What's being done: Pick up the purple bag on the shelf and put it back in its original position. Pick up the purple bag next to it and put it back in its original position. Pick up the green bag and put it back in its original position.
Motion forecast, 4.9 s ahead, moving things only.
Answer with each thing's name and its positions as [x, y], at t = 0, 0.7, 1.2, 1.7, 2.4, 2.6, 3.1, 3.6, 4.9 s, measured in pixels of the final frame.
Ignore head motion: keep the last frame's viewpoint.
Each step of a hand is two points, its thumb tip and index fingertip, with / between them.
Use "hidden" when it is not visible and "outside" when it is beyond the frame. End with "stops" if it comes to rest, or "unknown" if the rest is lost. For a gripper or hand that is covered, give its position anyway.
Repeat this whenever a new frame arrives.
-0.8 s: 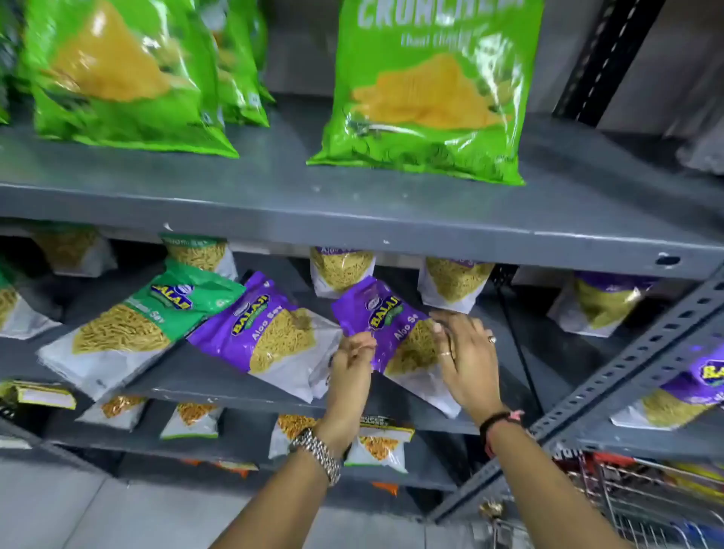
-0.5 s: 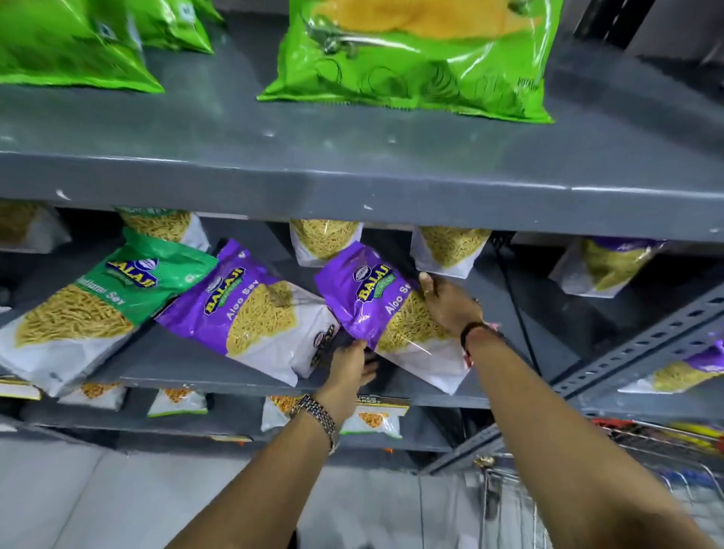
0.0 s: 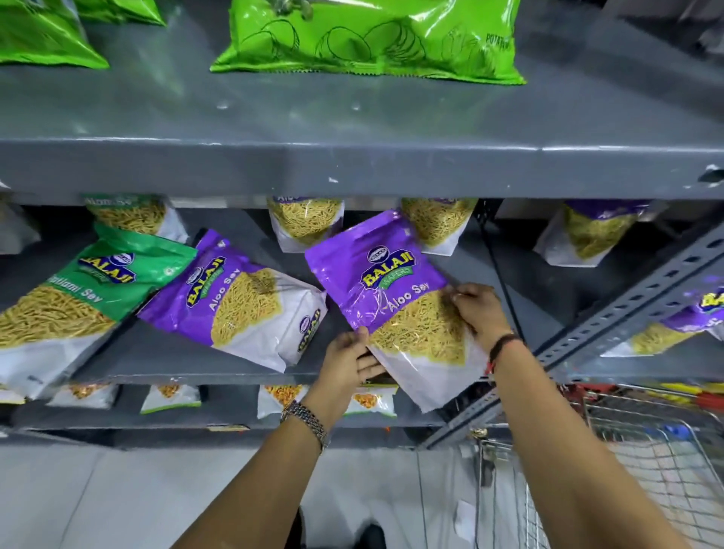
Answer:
purple Aloo Sev bag: [402, 308] [454, 391] [453, 270] [447, 261] stops
purple Aloo Sev bag: [235, 302] [235, 302] [235, 302] [235, 302] [234, 305] [233, 309] [277, 370] [317, 402] [274, 267]
left hand: [368, 328]/[373, 334] [394, 393]/[391, 395] [392, 261]/[396, 272] [352, 241]/[352, 231] [204, 342]/[202, 343] [209, 336]/[208, 343] [234, 357]/[235, 375] [257, 372]/[266, 392] [9, 300]/[20, 300]
right hand: [446, 292]/[445, 301] [520, 434]/[513, 431] [508, 284]/[505, 286] [472, 306]/[459, 308] [260, 267]/[281, 280] [267, 277]/[282, 296] [347, 396]/[329, 410] [385, 445]/[369, 450] [124, 327]/[135, 331]

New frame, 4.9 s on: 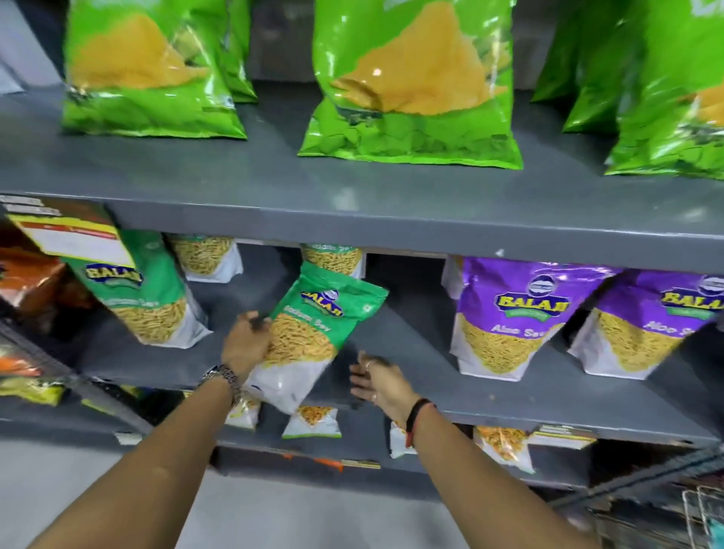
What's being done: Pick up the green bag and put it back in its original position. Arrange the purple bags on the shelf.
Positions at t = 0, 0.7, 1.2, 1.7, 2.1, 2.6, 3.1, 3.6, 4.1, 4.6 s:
purple Aloo Sev bag: [518, 317] [518, 317] [518, 317] [518, 317] [518, 317] [518, 317] [518, 317] [504, 313] stops
green Ratlami Sev bag: [308, 334] [304, 375] [291, 381] [353, 303] [348, 302] [310, 296] stops
left hand: [268, 325]/[267, 325] [246, 393]/[251, 404] [231, 406]/[241, 414] [307, 307]/[314, 319] [307, 319]/[313, 321] [273, 315]/[270, 313] [424, 346]/[420, 336] [467, 330]/[453, 321] [565, 383]/[570, 378] [619, 359]/[600, 338]
right hand: [358, 356]/[353, 361] [349, 401]/[338, 392] [348, 400]/[334, 399] [400, 329]/[389, 320] [374, 339]/[373, 334] [354, 329]/[358, 325] [523, 365]/[536, 352] [499, 364]/[512, 341] [679, 362]/[676, 374] [696, 343]/[661, 350]

